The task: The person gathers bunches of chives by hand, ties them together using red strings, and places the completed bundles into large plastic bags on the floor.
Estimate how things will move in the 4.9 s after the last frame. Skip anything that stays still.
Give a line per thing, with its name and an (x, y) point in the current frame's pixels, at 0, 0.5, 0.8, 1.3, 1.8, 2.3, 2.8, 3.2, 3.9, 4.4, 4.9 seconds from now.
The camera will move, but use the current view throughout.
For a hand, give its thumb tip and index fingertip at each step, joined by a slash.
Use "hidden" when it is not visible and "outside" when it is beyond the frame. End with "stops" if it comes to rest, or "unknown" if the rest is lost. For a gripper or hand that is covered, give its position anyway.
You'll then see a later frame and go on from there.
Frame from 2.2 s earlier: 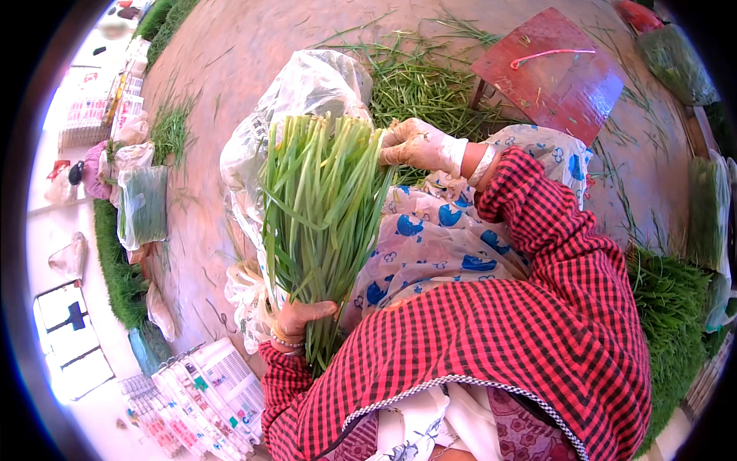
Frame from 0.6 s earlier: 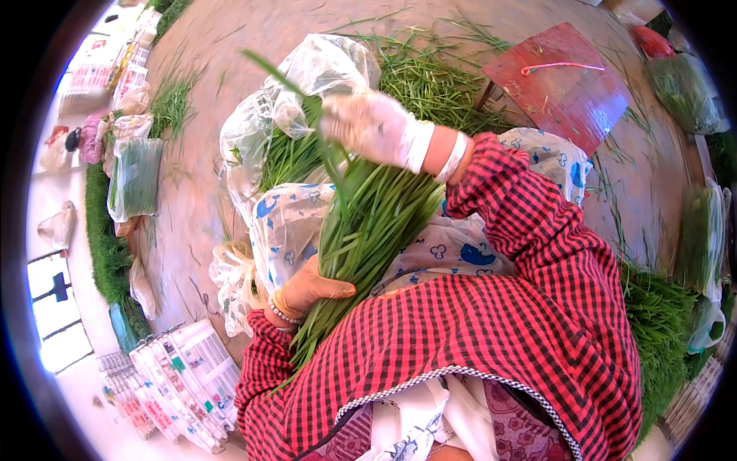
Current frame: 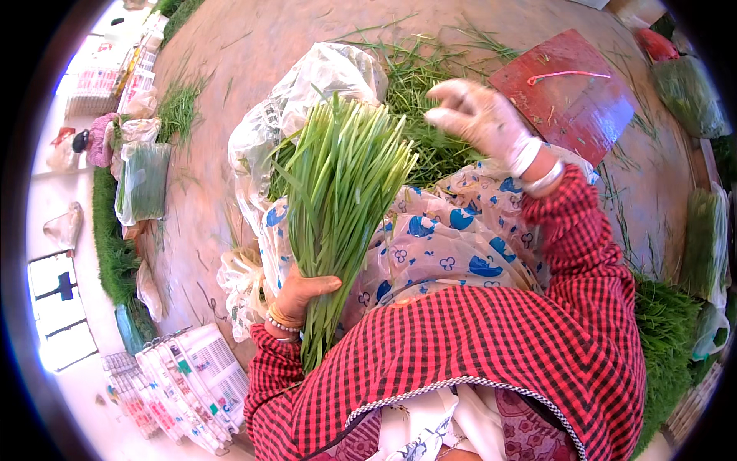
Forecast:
bunch of long green chives: (340, 207) (334, 198) (330, 196) (334, 201) (339, 199) (347, 202) (338, 204) (349, 228) (344, 201) (359, 212) (346, 203)
left hand: (339, 282)/(338, 245) (338, 283)/(334, 248) (335, 279)/(337, 248) (338, 286)/(329, 247) (341, 275)/(334, 244) (338, 277)/(332, 246) (315, 266)/(299, 224) (326, 264)/(311, 217) (310, 252)/(293, 216) (310, 252)/(306, 217) (306, 251)/(293, 220)
right hand: (431, 123)/(434, 98) (379, 153)/(380, 118) (365, 152)/(365, 124) (444, 111)/(448, 91) (390, 127)/(392, 115) (456, 89)/(462, 73) (443, 106)/(452, 85) (347, 185)/(342, 169) (421, 145)/(420, 127) (416, 161)/(420, 157) (415, 171)/(422, 154)

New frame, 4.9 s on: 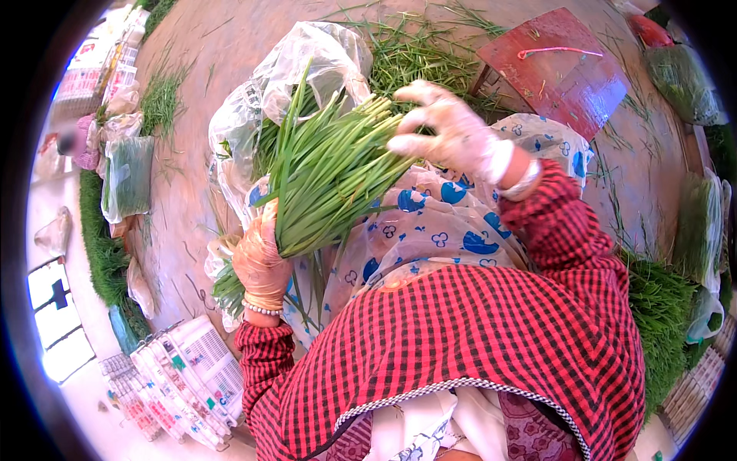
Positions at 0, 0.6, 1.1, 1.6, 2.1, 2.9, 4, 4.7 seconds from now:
bunch of long green chives: (328, 182) (336, 196) (343, 214) (358, 228) (329, 195) (324, 195) (326, 191) (325, 182)
left hand: (289, 235)/(273, 202) (282, 244)/(278, 212) (287, 250)/(289, 223) (305, 257)/(298, 224) (294, 244)/(278, 208) (291, 243)/(276, 211) (304, 235)/(273, 200) (302, 242)/(270, 211)
right hand: (400, 144)/(407, 127) (414, 145)/(402, 129) (380, 169)/(380, 156) (429, 177)/(434, 167) (403, 163)/(390, 131) (494, 136)/(499, 131) (368, 152)/(379, 160) (505, 98)/(500, 91)

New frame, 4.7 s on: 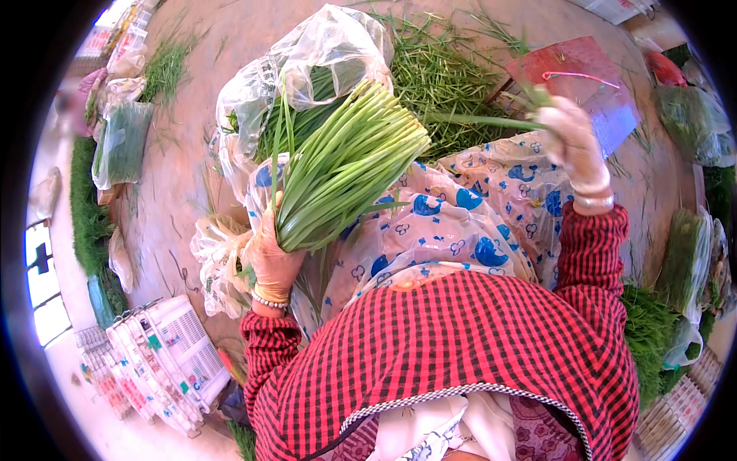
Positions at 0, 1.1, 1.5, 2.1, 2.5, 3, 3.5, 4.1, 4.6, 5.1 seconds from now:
bunch of long green chives: (340, 171) (329, 155) (298, 170) (320, 165) (338, 170) (348, 175) (368, 169) (337, 174) (310, 157) (428, 60)
left hand: (307, 229)/(279, 192) (307, 233)/(290, 197) (297, 238)/(319, 206) (327, 254)/(347, 223) (342, 251)/(350, 219) (351, 255)/(360, 222) (361, 257)/(365, 219) (336, 252)/(339, 234) (326, 249)/(337, 205) (403, 158)/(363, 100)
right hand: (538, 117)/(532, 109) (465, 100)/(466, 87) (413, 196)/(414, 196) (391, 94)/(382, 80) (407, 93)/(404, 58) (399, 80)/(401, 77) (440, 68)/(432, 38) (485, 46)/(482, 39) (407, 170)/(379, 177) (441, 83)/(406, 57)

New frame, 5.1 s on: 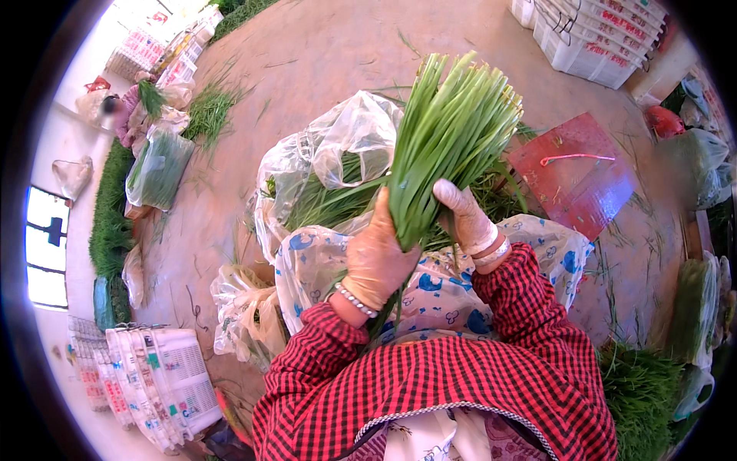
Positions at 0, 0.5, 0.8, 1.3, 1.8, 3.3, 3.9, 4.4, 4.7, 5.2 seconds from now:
bunch of long green chives: (435, 161) (500, 170) (425, 230) (389, 250) (404, 267) (367, 215) (352, 200) (371, 164) (323, 189) (682, 177)
left hand: (412, 242)/(384, 191) (354, 189)/(385, 163) (374, 190)/(379, 152) (349, 196)/(359, 153) (374, 180)/(381, 168) (305, 116)/(299, 102) (285, 110)/(276, 101) (295, 101)/(282, 92) (206, 142)/(206, 121) (468, 51)/(461, 3)
right hand: (441, 184)/(419, 158) (500, 186)/(472, 151) (422, 243)/(438, 176) (417, 229)/(419, 213) (404, 240)/(390, 199) (411, 166)/(410, 141) (437, 199)/(433, 200) (374, 207)/(366, 198) (469, 239)/(474, 223) (394, 175)/(482, 43)

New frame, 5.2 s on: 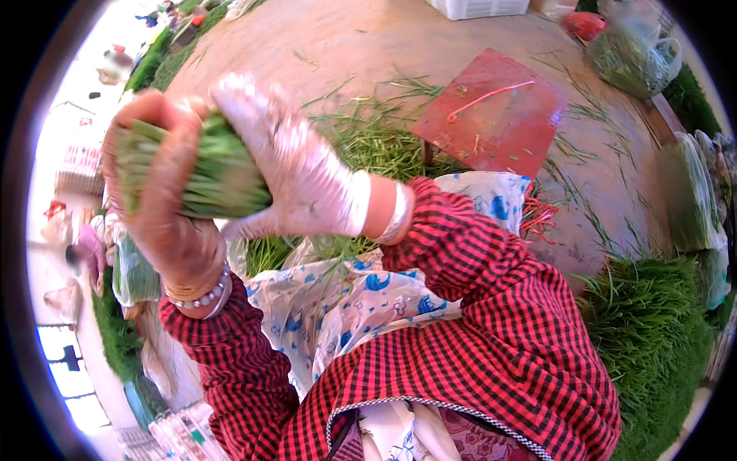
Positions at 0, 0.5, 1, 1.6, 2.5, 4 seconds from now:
bunch of long green chives: (207, 167) (459, 102) (463, 116) (468, 132) (466, 108) (466, 108)
pile of loose chive scraps: (374, 156) (374, 156) (374, 156) (374, 156) (389, 212) (334, 277)
left hand: (192, 129)/(170, 94) (444, 74)/(445, 66) (425, 102)/(401, 106) (374, 278)/(372, 271) (324, 313)/(334, 312) (328, 285)/(339, 267)
right hand: (240, 230)/(229, 88) (464, 136)/(471, 81) (454, 114)/(471, 83) (462, 121)/(472, 81) (399, 175)/(429, 165) (320, 248)/(327, 241)

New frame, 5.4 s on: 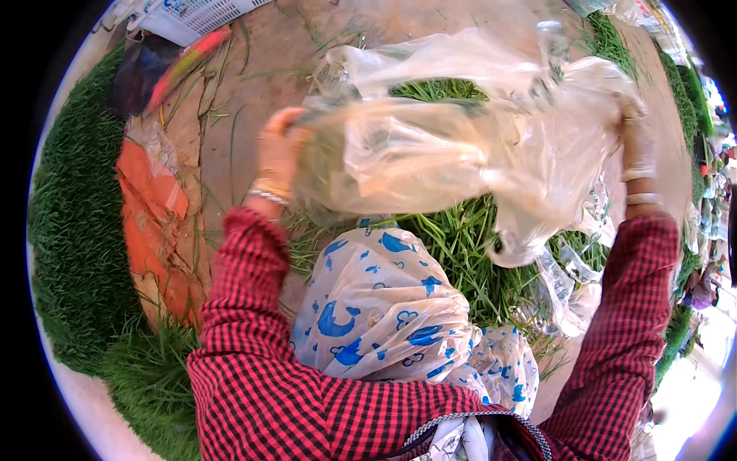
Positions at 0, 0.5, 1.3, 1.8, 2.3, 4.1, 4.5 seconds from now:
pile of loose chive scraps: (472, 254) (472, 254) (472, 254) (472, 254) (472, 254) (436, 216) (431, 214)
yellowish translucent plastic bag: (443, 144) (419, 118) (347, 128) (358, 145) (361, 138) (373, 119) (376, 115)
left hand: (304, 130)/(298, 116) (185, 173)/(168, 151) (238, 253)/(229, 249) (229, 278)/(236, 264) (216, 262)/(216, 260) (388, 174)/(380, 162) (441, 82)/(437, 82)
right hand: (615, 91)/(606, 87) (631, 92)/(629, 86) (542, 142)/(560, 123) (443, 136)/(441, 124) (508, 258)/(509, 251) (434, 271)/(435, 268) (439, 273)/(440, 271)

